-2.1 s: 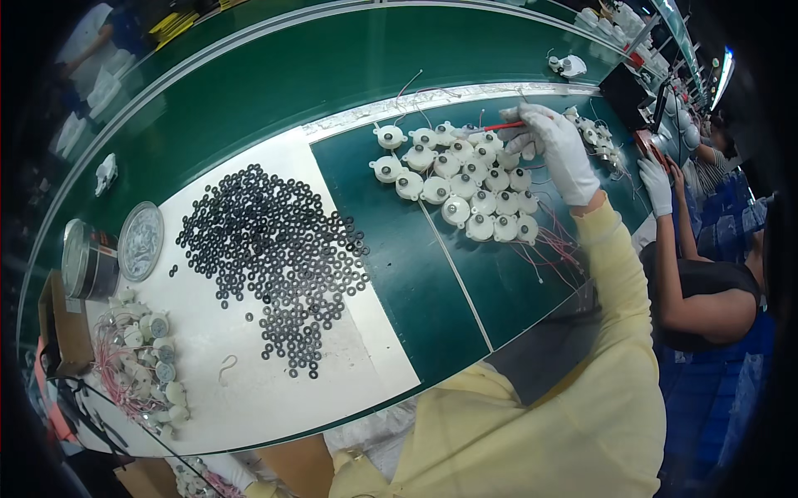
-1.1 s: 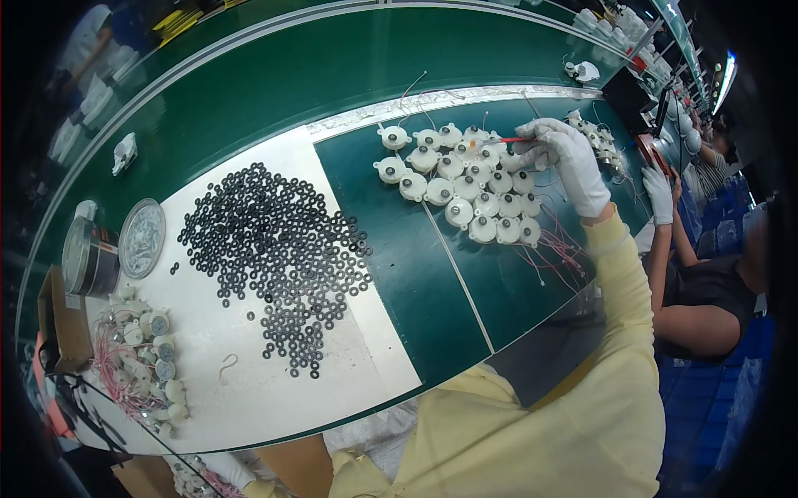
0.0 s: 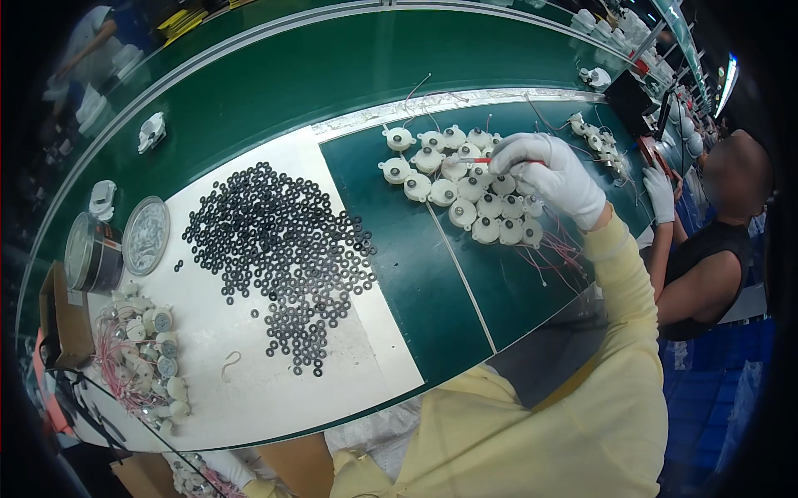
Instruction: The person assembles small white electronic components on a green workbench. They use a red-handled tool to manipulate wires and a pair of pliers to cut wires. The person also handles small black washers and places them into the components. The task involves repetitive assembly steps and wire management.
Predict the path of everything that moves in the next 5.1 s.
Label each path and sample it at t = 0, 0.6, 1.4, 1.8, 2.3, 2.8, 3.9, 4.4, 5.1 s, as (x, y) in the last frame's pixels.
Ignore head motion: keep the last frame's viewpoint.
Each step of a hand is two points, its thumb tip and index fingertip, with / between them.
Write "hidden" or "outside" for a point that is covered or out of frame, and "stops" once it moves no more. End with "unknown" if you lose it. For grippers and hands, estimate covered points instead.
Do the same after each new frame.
red-handled brush: (486, 161) (489, 160) (510, 164) (507, 178) (525, 169) (521, 175) (499, 193) (500, 206) (529, 191)
right hand: (520, 171)/(498, 171) (531, 168)/(502, 166) (551, 177)/(523, 170) (548, 190)/(524, 182) (566, 182)/(539, 172) (559, 187)/(535, 180) (540, 202)/(515, 196) (544, 211)/(516, 205) (563, 205)/(539, 188)

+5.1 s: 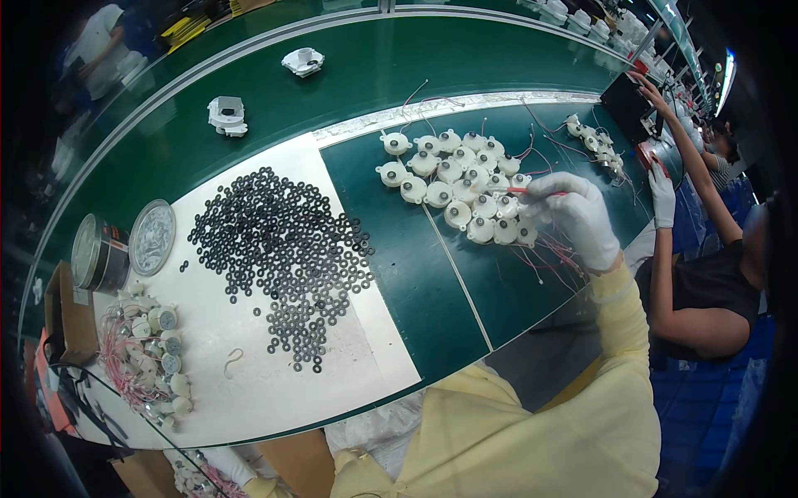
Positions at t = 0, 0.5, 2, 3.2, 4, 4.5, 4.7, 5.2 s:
red-handled brush: (520, 190) (523, 212) (525, 226) (515, 198) (523, 204) (519, 184) (520, 182) (523, 177)
right hand: (553, 202)/(530, 187) (560, 200)/(530, 197) (565, 238)/(539, 231) (549, 209)/(525, 203) (560, 215)/(536, 211) (550, 198)/(529, 191) (551, 197)/(530, 191) (557, 188)/(534, 184)

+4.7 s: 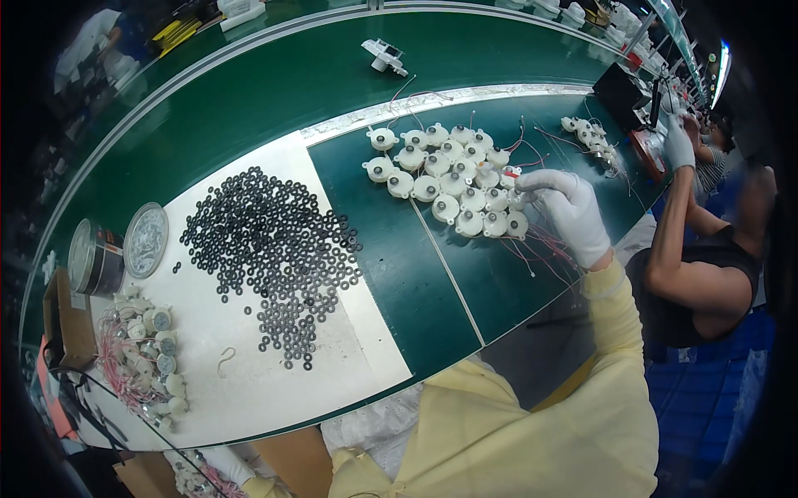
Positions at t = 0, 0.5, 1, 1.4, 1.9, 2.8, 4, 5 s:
red-handled brush: (512, 174) (516, 170) (514, 174) (526, 173) (523, 143) (514, 148) (536, 174) (550, 186)
right hand: (546, 191)/(523, 184) (551, 181)/(527, 177) (548, 179)/(525, 180) (562, 180)/(538, 180) (558, 149)/(534, 147) (553, 153)/(526, 149) (572, 182)/(548, 176) (582, 199)/(561, 189)

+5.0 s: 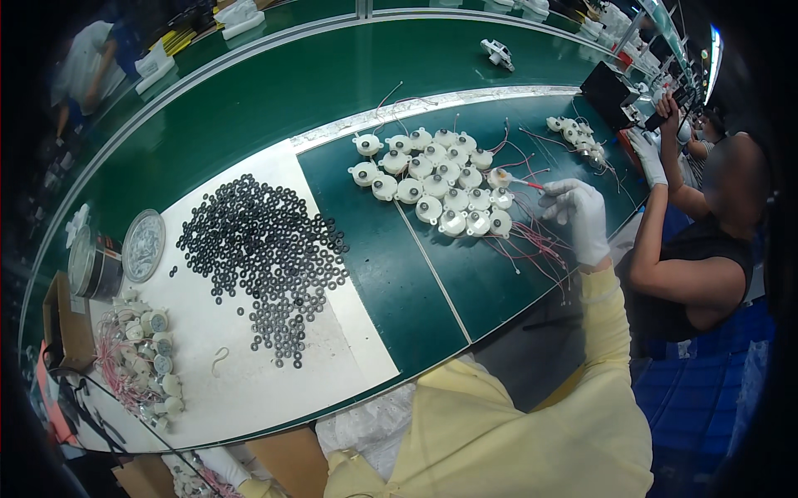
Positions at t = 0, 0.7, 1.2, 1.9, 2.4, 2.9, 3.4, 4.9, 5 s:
red-handled brush: (535, 186) (542, 181) (513, 143) (520, 197) (520, 201) (537, 196) (532, 197) (541, 199) (545, 199)
right hand: (567, 196)/(546, 188) (571, 193)/(551, 180) (538, 164)/(523, 140) (555, 205)/(526, 191) (555, 206)/(526, 194) (574, 219)/(548, 198) (564, 218)/(541, 199) (579, 207)/(553, 195) (585, 210)/(558, 197)

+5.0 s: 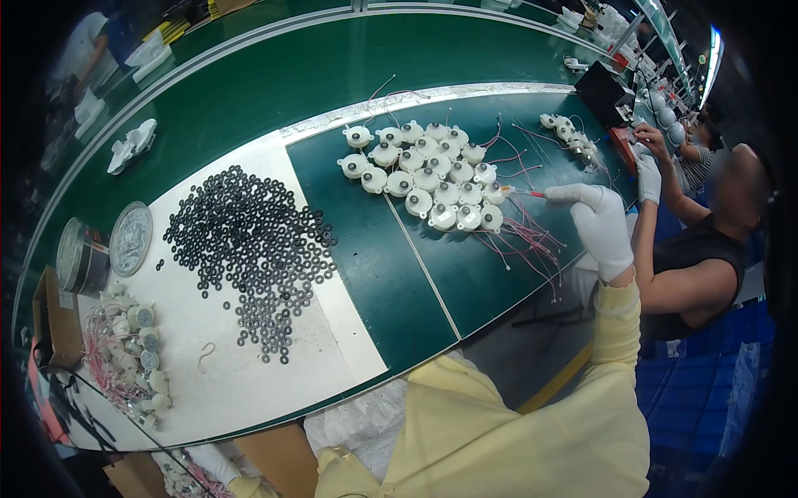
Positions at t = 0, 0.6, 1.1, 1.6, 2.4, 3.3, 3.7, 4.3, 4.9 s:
red-handled brush: (537, 194) (526, 218) (533, 212) (504, 209) (524, 212) (184, 322) (110, 252) (111, 259) (112, 269)
left hand: (193, 428)/(183, 431) (190, 431)/(182, 431) (191, 430)/(182, 432) (187, 432)/(180, 430) (185, 463)/(192, 450) (169, 339)/(204, 318) (116, 242)/(115, 255) (117, 261)/(109, 262) (246, 208)/(238, 134)
right hand: (578, 206)/(551, 192) (566, 227)/(540, 223) (575, 223)/(549, 214) (545, 220)/(516, 208) (566, 222)/(541, 212) (337, 394)/(288, 355) (344, 382)/(302, 353) (341, 395)/(299, 382) (372, 374)/(337, 348)

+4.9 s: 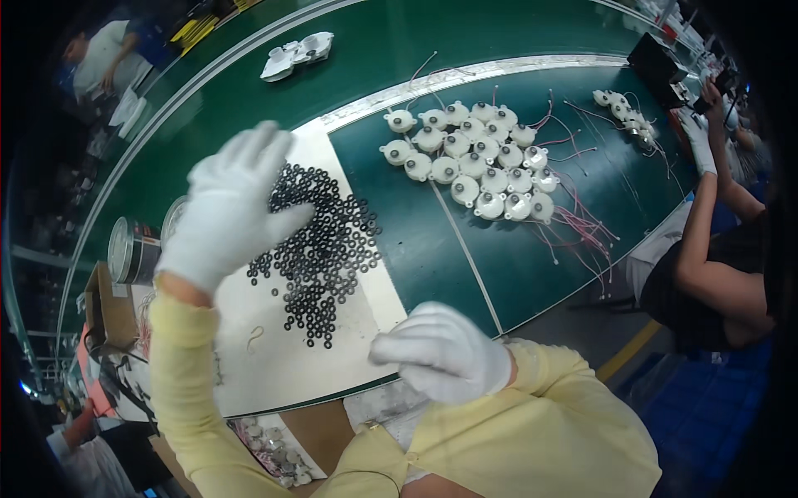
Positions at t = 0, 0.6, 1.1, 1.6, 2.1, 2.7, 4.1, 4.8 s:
batch of white round motors with black washers: (475, 159) (481, 157) (490, 154) (534, 151) (620, 131) (620, 138) (572, 189) (572, 189)
bundle of white motors with pink wires: (175, 330) (175, 330) (175, 330) (175, 330) (175, 330) (175, 330) (175, 330) (170, 355)
left hand: (290, 200)/(275, 128) (403, 187)/(391, 111) (413, 189)/(408, 112) (465, 179)/(468, 102) (572, 144)/(559, 109) (582, 87)/(568, 79) (258, 342)/(249, 337) (194, 383)/(209, 393)
right hand: (408, 366)/(374, 340) (434, 295)/(443, 248) (431, 293)/(436, 249) (476, 261)/(479, 220) (610, 195)/(611, 177) (566, 184)/(580, 151) (216, 124)/(215, 119) (173, 346)/(164, 337)

